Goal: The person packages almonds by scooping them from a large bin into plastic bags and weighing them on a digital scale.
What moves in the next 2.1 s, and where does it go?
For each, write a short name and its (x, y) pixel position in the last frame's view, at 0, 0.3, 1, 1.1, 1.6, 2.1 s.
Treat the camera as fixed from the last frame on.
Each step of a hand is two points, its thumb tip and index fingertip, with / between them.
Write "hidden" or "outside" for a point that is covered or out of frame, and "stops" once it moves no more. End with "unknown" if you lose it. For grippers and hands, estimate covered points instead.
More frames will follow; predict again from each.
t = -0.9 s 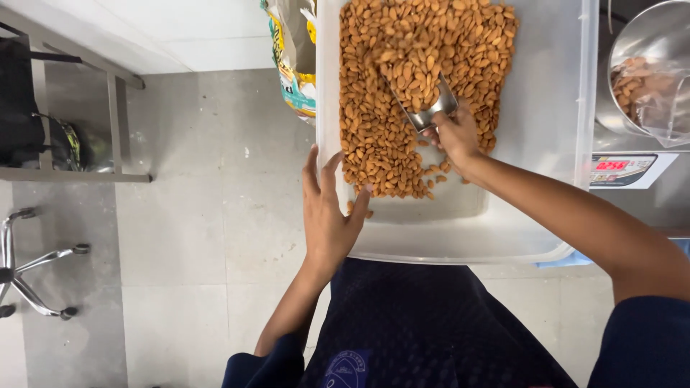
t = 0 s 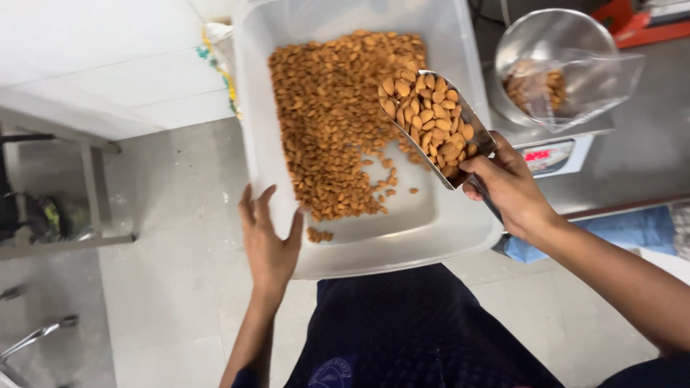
metal scoop: (440, 129) (557, 122) (662, 137) (660, 136) (654, 137) (653, 138)
left hand: (302, 209)/(273, 187) (296, 212)/(268, 190) (297, 210)/(258, 186) stops
right hand: (467, 164)/(468, 145) (578, 166)/(578, 142) outside/(686, 175) outside/(683, 178) outside/(682, 177) outside/(685, 170)

